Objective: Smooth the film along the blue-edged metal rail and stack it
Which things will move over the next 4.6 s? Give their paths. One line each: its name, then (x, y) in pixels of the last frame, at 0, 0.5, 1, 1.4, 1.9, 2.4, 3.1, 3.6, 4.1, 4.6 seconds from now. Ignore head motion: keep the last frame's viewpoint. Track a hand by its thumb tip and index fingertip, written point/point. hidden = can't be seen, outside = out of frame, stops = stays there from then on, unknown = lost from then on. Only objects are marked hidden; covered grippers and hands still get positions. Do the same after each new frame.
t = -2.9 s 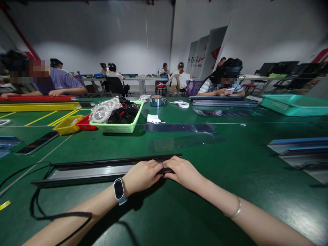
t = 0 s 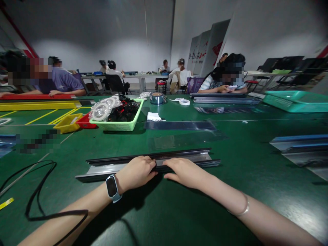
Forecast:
black-edged metal rail: (151, 165) (158, 164) (159, 163) (160, 163) (169, 162) (169, 161) (179, 160) (178, 160) (188, 159) (189, 159)
right hand: (166, 175)/(165, 167) (174, 170)/(172, 167) (166, 176)/(163, 163) (166, 172)/(162, 166) (176, 171)/(172, 163) (164, 173)/(160, 166) (176, 170)/(171, 166) (167, 173)/(162, 166) (179, 169)/(174, 163) (168, 173)/(164, 166)

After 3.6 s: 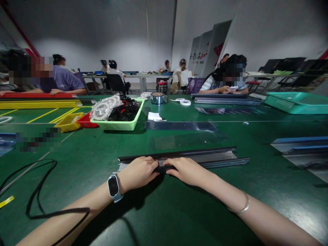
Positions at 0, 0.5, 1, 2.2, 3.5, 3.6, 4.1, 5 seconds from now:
black-edged metal rail: (179, 161) (189, 159) (190, 159) (194, 158) (197, 158) (198, 158) (199, 158) (201, 157)
right hand: (168, 173)/(163, 166) (180, 169)/(175, 164) (169, 173)/(165, 166) (175, 172)/(172, 165) (174, 170)/(172, 166) (173, 170)/(171, 167) (168, 171)/(165, 167) (173, 170)/(171, 166)

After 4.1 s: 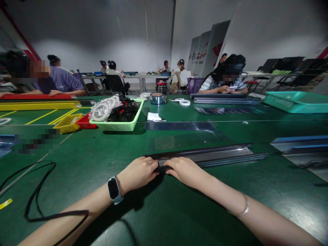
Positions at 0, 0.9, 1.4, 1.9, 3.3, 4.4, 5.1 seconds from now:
black-edged metal rail: (198, 158) (200, 157) (201, 157) (201, 157) (206, 155) (205, 159) (199, 162)
left hand: (159, 173)/(159, 169) (159, 173)/(158, 168) (159, 172)/(158, 169) (158, 173)/(158, 169) (158, 172)/(158, 167) (153, 173)/(152, 171) (148, 157)/(146, 164)
right hand: (167, 172)/(164, 167) (173, 171)/(170, 167) (167, 173)/(162, 167) (167, 171)/(163, 167) (165, 175)/(159, 165) (159, 172)/(160, 171) (145, 172)/(147, 171)

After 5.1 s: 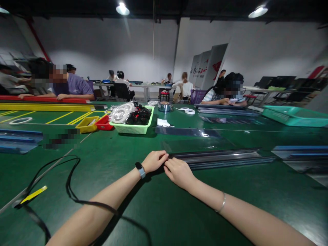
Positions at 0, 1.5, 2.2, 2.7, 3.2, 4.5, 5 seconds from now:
black-edged metal rail: (214, 159) (235, 151) (242, 143) (250, 140) (269, 137) (289, 136) (288, 138)
blue-edged metal rail: (310, 152) (310, 152) (310, 152) (310, 152) (310, 152) (310, 152) (312, 145)
left hand: (168, 155)/(166, 161) (166, 158)/(169, 154) (168, 157)/(170, 153) unknown
right hand: (167, 167)/(167, 167) (197, 165)/(190, 160) (208, 154)/(204, 152) (221, 148)/(218, 147) (242, 143)/(244, 142) (260, 143)/(277, 144) (279, 149)/(297, 148)

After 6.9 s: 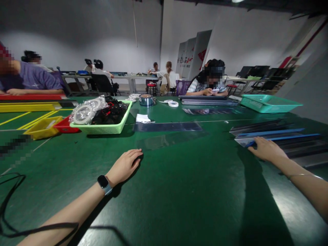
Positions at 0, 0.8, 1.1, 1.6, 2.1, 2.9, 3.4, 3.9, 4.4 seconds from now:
blue-edged metal rail: (274, 138) (255, 143) (238, 145) (220, 148) (210, 152) (195, 164) (186, 171) stops
right hand: (250, 147)/(254, 138) (231, 151)/(230, 147) (214, 154)/(214, 152) (196, 158)/(198, 157) (184, 165)/(187, 164) (150, 182)/(158, 181) (127, 197)/(138, 193) (130, 196)/(137, 192) (132, 194)/(138, 191)

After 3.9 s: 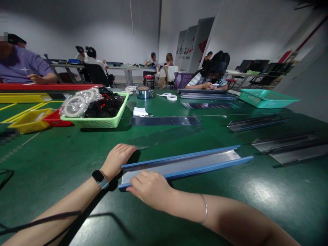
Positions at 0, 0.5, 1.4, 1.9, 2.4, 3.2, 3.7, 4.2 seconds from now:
clear plastic film strip: (168, 136) (166, 136) (167, 138) (169, 139) (179, 162) (181, 159) stops
left hand: (134, 154)/(138, 151) (132, 150)/(132, 148) (130, 148)/(132, 148) (129, 154)/(131, 154) (123, 188)/(128, 187) (124, 185)/(125, 186) (123, 184)/(125, 185) (122, 179)/(124, 179)
right hand: (128, 191)/(135, 187) (129, 190)/(136, 187) (145, 160)/(142, 153) (170, 146)/(166, 144) (188, 176)/(177, 173) (180, 176)/(181, 174) (179, 173)/(173, 156) (176, 170)/(181, 157)

